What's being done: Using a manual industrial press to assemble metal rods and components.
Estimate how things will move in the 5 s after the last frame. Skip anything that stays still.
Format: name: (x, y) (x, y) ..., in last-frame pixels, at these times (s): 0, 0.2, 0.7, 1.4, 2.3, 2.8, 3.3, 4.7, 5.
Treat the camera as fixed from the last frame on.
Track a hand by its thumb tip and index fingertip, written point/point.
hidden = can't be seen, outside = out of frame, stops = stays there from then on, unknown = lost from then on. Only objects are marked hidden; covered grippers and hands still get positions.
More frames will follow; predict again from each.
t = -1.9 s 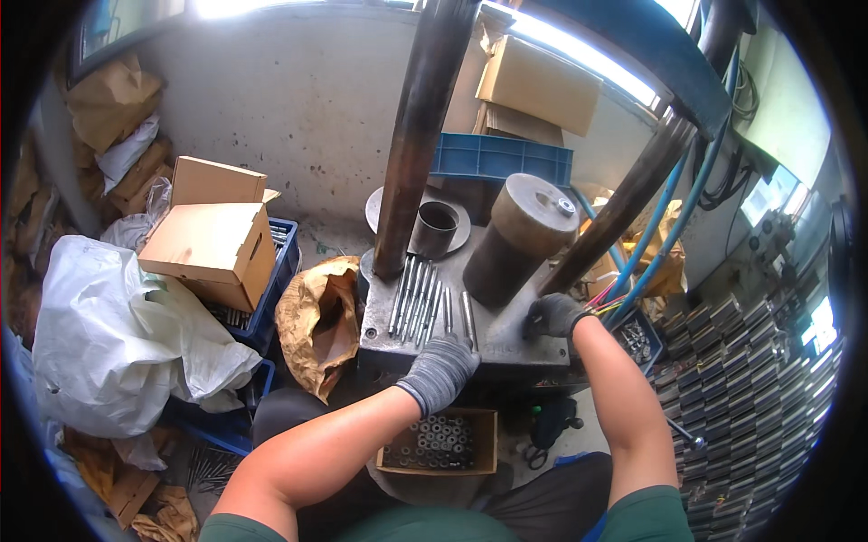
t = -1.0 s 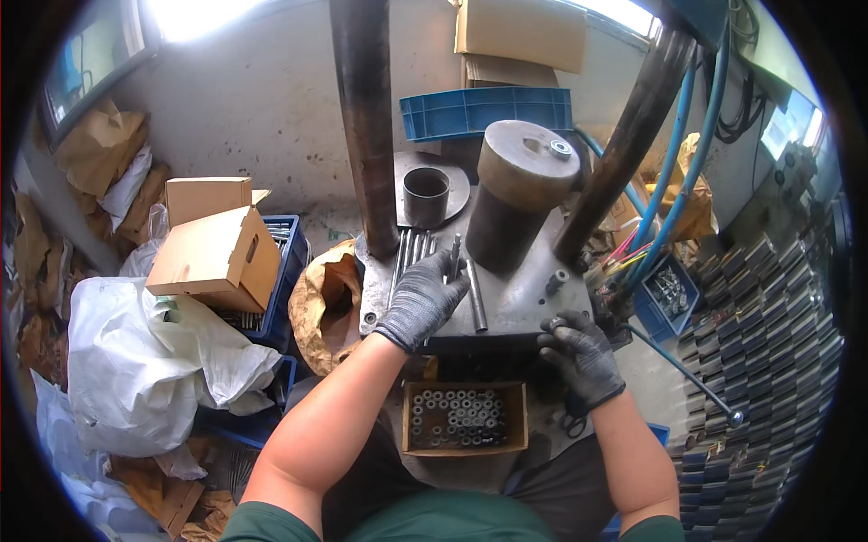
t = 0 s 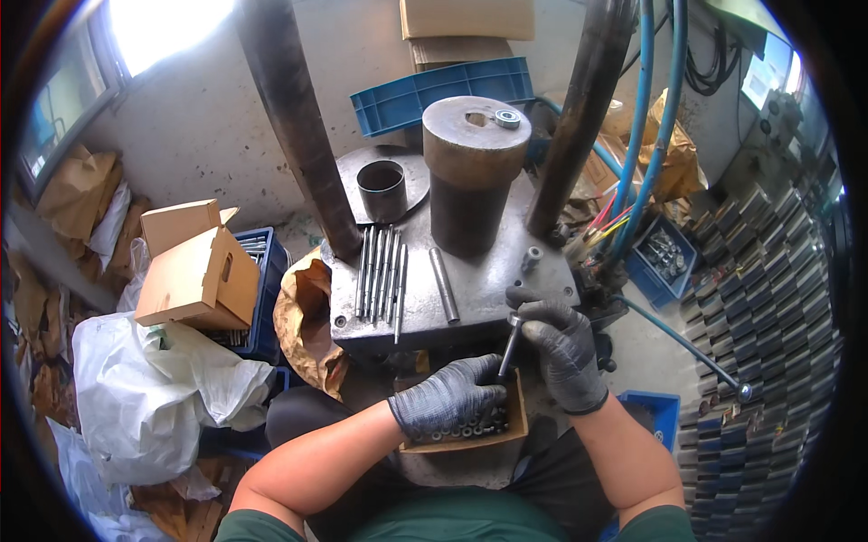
stepped steel shaft: (510, 350) (517, 337) (522, 328) (638, 371) (621, 476) (613, 471) (633, 463) (486, 355) (482, 345)
small metal ring: (517, 320) (517, 333) (519, 331) hidden hidden hidden hidden (491, 363) (477, 332)
left hand: (509, 395)/(517, 372) (508, 389)/(515, 364) (508, 375)/(505, 355) (487, 392)/(491, 366) (446, 422)/(448, 403) (446, 422)/(449, 403) (454, 424)/(449, 406) (512, 386)/(509, 381) (495, 346)/(495, 347)
right hand: (531, 321)/(521, 294) (534, 315)/(522, 296) (514, 332)/(499, 320) (636, 371)/(630, 367) (630, 457)/(632, 457) (630, 459)/(629, 458) (648, 454)/(638, 457) (706, 327)/(694, 324) (713, 368)/(712, 348)

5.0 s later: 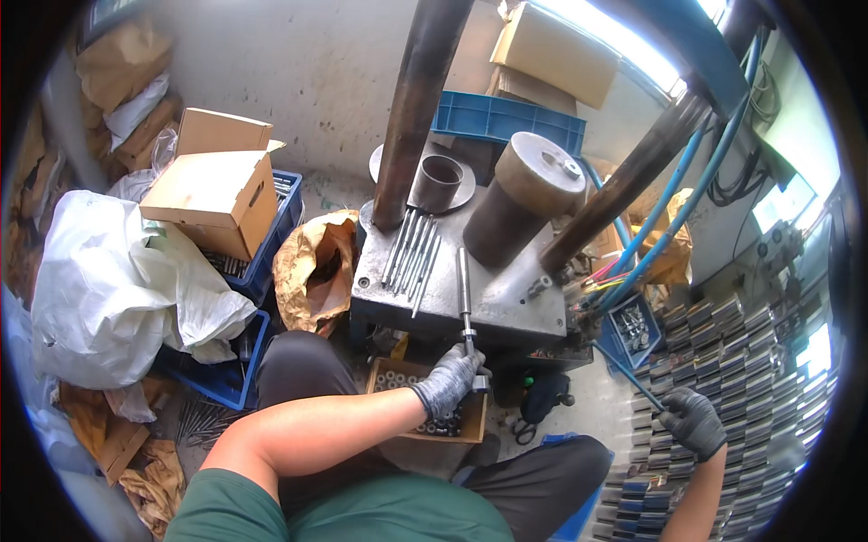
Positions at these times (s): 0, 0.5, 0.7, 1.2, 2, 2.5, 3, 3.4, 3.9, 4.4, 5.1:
stepped steel shaft: (469, 347) (462, 315) (498, 230) (537, 128) (552, 127) (553, 128) (555, 129) (554, 132) (559, 134) (551, 135) (550, 136)
steel sleeve tube: (462, 280) (482, 240) (502, 158) (551, 71) (573, 69) (576, 70) (577, 77) (579, 82) (583, 80) (573, 79) (573, 83)
blue press lever with ball knob: (637, 382) (627, 378) (626, 378) (624, 381) (611, 399) (612, 398) (613, 399) (646, 368) (625, 390) (619, 392) (617, 394)
small metal ring: (468, 333) (466, 300) (499, 219) (541, 112) (558, 110) (558, 111) (559, 116) (559, 120) (565, 119) hidden hidden
left hand: (482, 350)/(479, 352) (474, 313)/(474, 310) (514, 231)/(511, 217) (546, 134)/(541, 123) (561, 134)/(551, 129) (562, 135)/(549, 129) (564, 137)/(552, 129) (567, 138)/(551, 125) (555, 110)/(547, 117) (557, 111)/(549, 121) (556, 118)/(547, 132)
right hand: (662, 417)/(664, 401) (634, 421)/(640, 404) (633, 418)/(637, 403) (631, 419)/(633, 403) (604, 464)/(609, 460) (607, 460)/(618, 459) (611, 458)/(618, 457) (706, 366)/(712, 347) (645, 438)/(644, 428) (625, 450)/(627, 440) (622, 454)/(623, 444)

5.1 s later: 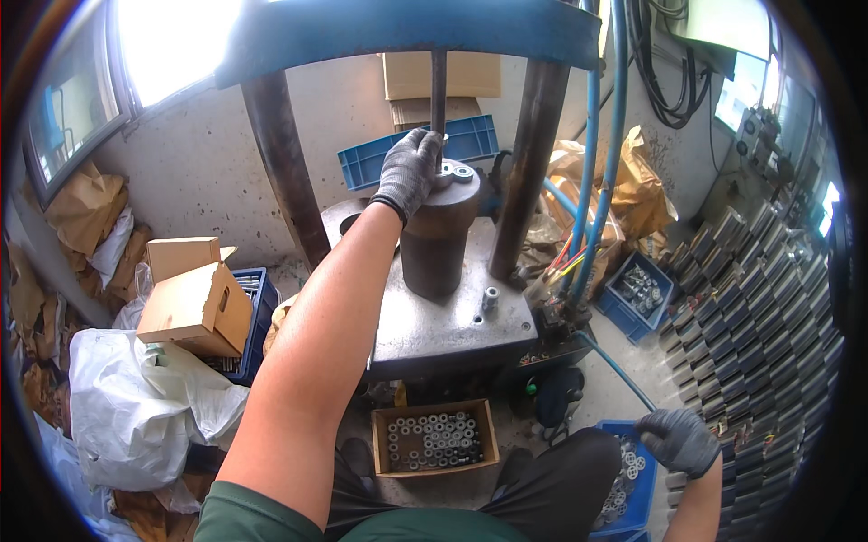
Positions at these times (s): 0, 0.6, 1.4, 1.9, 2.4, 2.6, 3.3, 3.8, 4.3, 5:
blue press lever with ball knob: (621, 375) (621, 377) (639, 304) (639, 292) (640, 306) (647, 312) (625, 359) (660, 376) stops
left hand: (438, 134)/(438, 151) (436, 136)/(438, 151) (436, 139)/(441, 139) (431, 155)/(426, 131) (479, 306)/(481, 290) (479, 299)/(480, 293) (481, 309)/(483, 298) (478, 346)/(483, 316) (441, 127)/(429, 126) (451, 140)/(438, 143)
right hand: (640, 439)/(639, 428) (645, 440)/(639, 431) (676, 223)/(677, 218) (666, 212)/(669, 195) (649, 227)/(670, 222) (656, 249)/(671, 245) (614, 364)/(617, 348) (479, 374)/(483, 352) (485, 338)/(494, 325) (475, 188)/(475, 172)

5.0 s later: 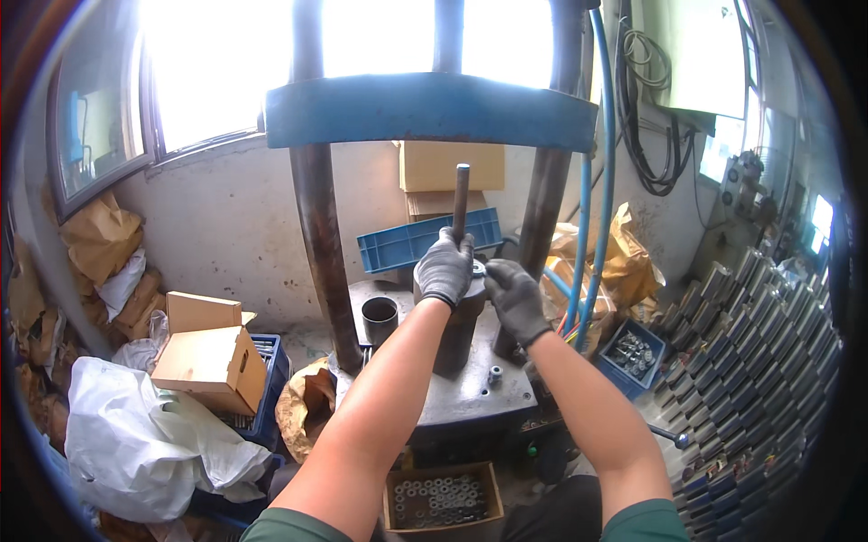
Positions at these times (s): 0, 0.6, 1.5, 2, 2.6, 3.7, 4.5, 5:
stepped steel shaft: (457, 255) (460, 254) (471, 245) stops
steel sleeve tube: (461, 202) (408, 221) (463, 179) (481, 172) stops
blue press lever with ball knob: (656, 430) (656, 430) (656, 430) (626, 412) (619, 426) stops
left hand: (467, 235)/(454, 237) (457, 227)/(451, 226) (477, 214)/(468, 217) (490, 211)/(479, 211) stops
right hand: (486, 278)/(486, 264) (471, 269)/(475, 258) (560, 377)/(558, 369) (656, 428)/(658, 418) (639, 475)/(639, 470) (639, 482)/(633, 476) (637, 486)/(632, 479) (640, 474)/(637, 465)

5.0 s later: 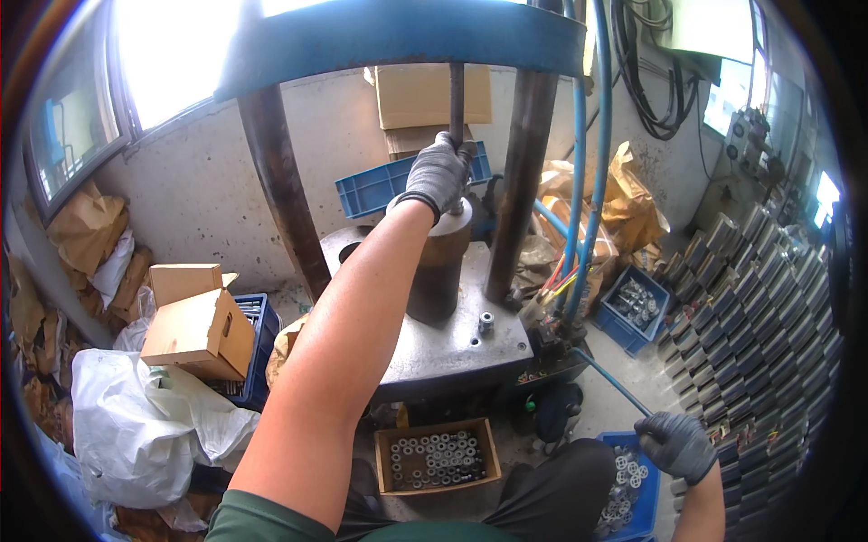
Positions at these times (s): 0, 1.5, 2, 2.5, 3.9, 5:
stepped steel shaft: (456, 180) (458, 178) (432, 329) (417, 397) (665, 492) outside
steel sleeve tube: (457, 104) (452, 104) (377, 234) (408, 343) stops
blue press lever with ball knob: (616, 386) (628, 316) (619, 354) (635, 376) stops
left hand: (469, 145)/(457, 149) (465, 146)/(454, 147) (429, 275)/(453, 285) (422, 363)/(430, 374) (435, 435)/(437, 424) (428, 438)/(438, 426)
right hand: (641, 441)/(639, 430) (658, 242)/(658, 239) (665, 327)/(668, 319) (522, 424)/(528, 407) (625, 498)/(622, 492) (579, 436)/(576, 417)

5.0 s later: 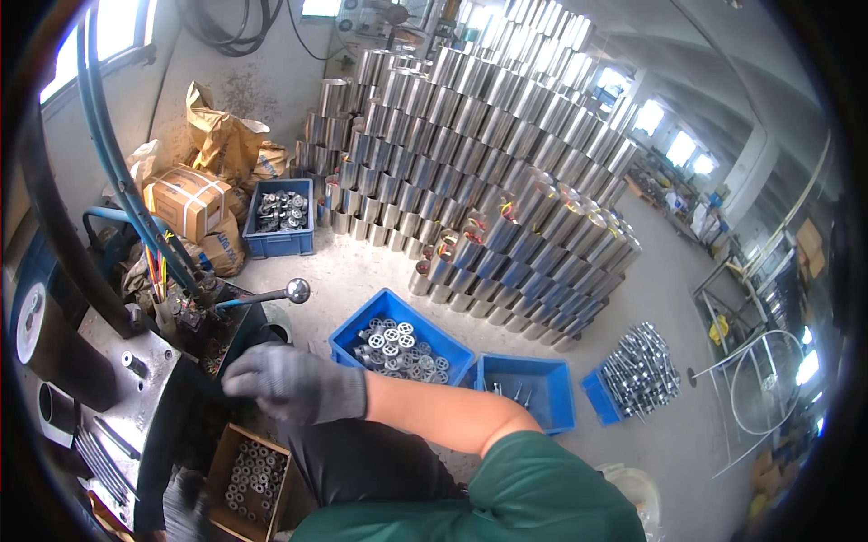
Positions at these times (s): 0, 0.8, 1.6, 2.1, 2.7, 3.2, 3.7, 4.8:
stepped steel shaft: (106, 465) (106, 465) (106, 465) (107, 471) (160, 413) (159, 418) (159, 417) (208, 378)
small metal ring: hidden hidden hidden (146, 340) (137, 369) (142, 399) (145, 403) hidden
left hand: (204, 492)/(199, 475) (123, 463)/(115, 455) (117, 483)/(106, 481) (99, 470)/(106, 470) (169, 450)/(173, 443) (174, 452)/(170, 448) (171, 454)/(166, 446) (144, 456)/(122, 442)
right hand: (258, 391)/(229, 385) (147, 389)/(138, 386) (164, 353)/(154, 343) (150, 346)/(144, 340) (145, 371)/(134, 358) (137, 367)/(132, 366) (134, 389)/(137, 401) (187, 384)/(193, 386)

